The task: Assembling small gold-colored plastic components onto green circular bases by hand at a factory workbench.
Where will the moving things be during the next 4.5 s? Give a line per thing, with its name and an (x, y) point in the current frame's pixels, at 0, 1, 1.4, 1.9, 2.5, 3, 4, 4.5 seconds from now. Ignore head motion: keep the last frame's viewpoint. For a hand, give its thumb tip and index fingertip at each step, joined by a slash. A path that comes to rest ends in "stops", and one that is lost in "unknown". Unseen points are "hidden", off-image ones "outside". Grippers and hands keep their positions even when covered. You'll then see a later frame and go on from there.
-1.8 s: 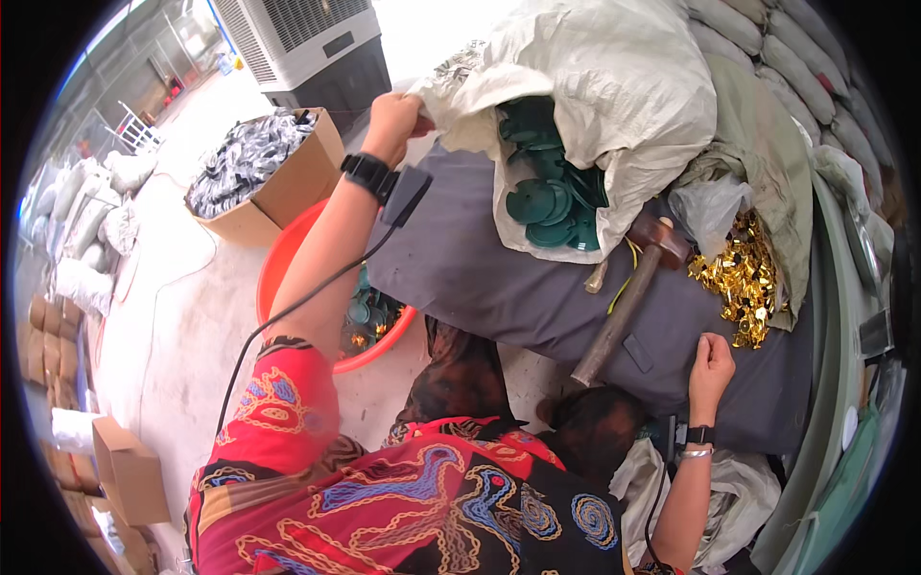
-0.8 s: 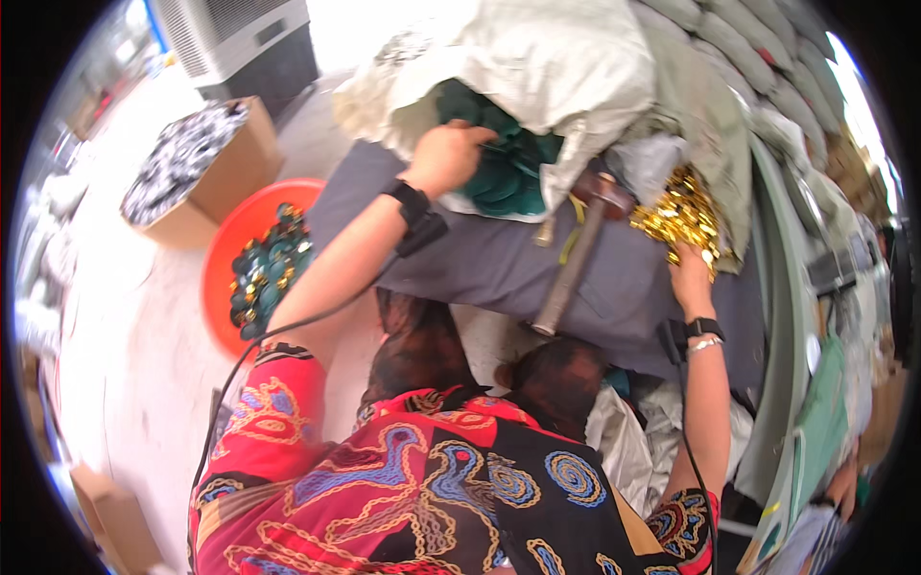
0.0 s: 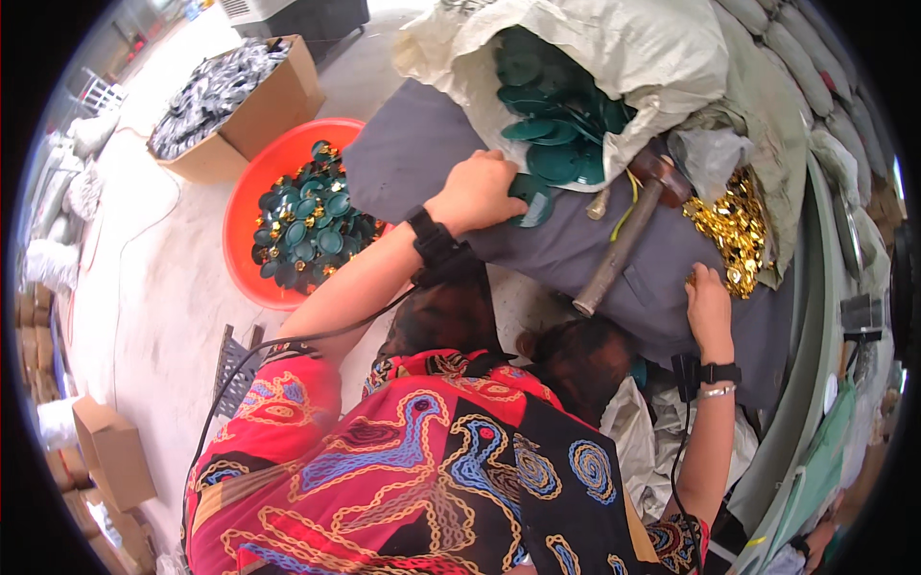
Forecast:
green circular base: (531, 198) (610, 274) (607, 273) (606, 275) (579, 246) hidden hidden hidden
small gold plastic component: hidden (631, 296) (628, 295) (624, 295) (592, 264) hidden hidden hidden
green circular base: hidden hidden hidden hidden hidden hidden (542, 184) (608, 282)
small gold plastic component: hidden hidden hidden hidden hidden hidden (672, 300) (633, 295)
left hand: (519, 205)/(514, 173) (607, 302)/(611, 300) (601, 300)/(607, 300) (599, 303)/(600, 303) (562, 269)/(569, 248) (296, 160)/(279, 141) (544, 178)/(549, 176) (611, 297)/(613, 295)
right hand: (691, 285)/(697, 271) (626, 303)/(625, 282) (624, 303)/(623, 282) (616, 299)/(620, 281) (610, 267)/(593, 262) (728, 293)/(739, 278) (669, 308)/(673, 291) (627, 304)/(625, 283)

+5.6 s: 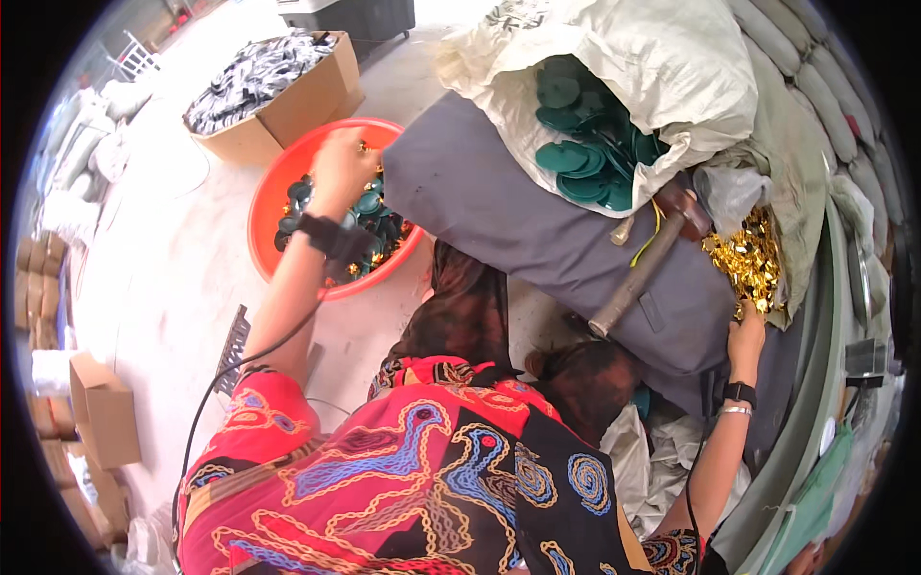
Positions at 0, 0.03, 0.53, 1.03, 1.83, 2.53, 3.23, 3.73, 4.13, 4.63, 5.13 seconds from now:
green circular base: hidden hidden hidden (537, 169) (628, 291) (555, 208) hidden hidden hidden hidden hidden
small gold plastic component: hidden hidden hidden (710, 325) (649, 308) (581, 227) hidden hidden hidden hidden hidden
left hand: (367, 152)/(357, 134) (392, 151)/(387, 133) (570, 166)/(569, 150) (545, 183)/(533, 168) (628, 313)/(632, 312) (553, 235)/(560, 223) (461, 153)/(461, 133) (597, 253)/(596, 251) (594, 246)/(590, 247) stops
right hand: (733, 323)/(744, 302) (733, 322)/(744, 301) (718, 329)/(719, 327) (706, 328)/(711, 314) (639, 317)/(645, 293) (651, 283)/(642, 270) (733, 297)/(745, 282) (704, 330)/(729, 312) (714, 342)/(717, 346) stops

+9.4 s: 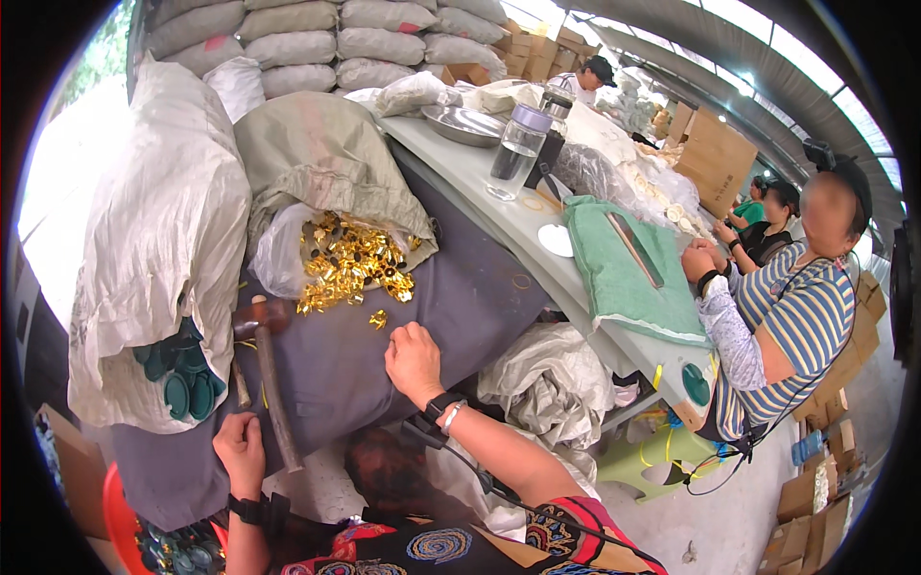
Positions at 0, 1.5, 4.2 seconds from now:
left hand: (251, 421)/(252, 421) (190, 398)/(155, 38) (133, 330)/(110, 263)

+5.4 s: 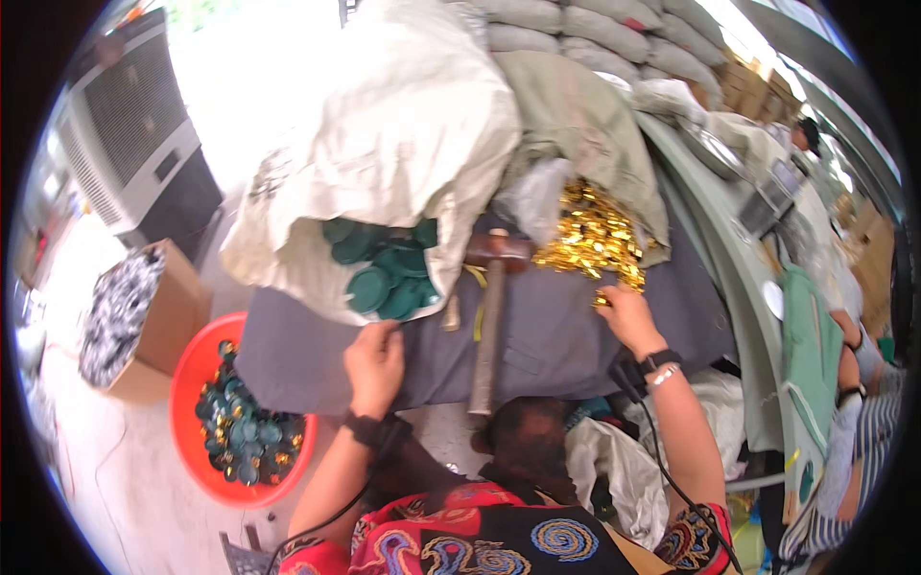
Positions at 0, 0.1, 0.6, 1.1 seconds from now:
small gold plastic component: (600, 300) (599, 300) (586, 315) (571, 331)
left hand: (391, 336)/(390, 327) (396, 334)/(395, 326) (342, 311)/(336, 287) (343, 316)/(333, 286)
right hand: (599, 310)/(600, 293) (602, 312)/(606, 301) (576, 334)/(574, 325) (555, 335)/(557, 325)

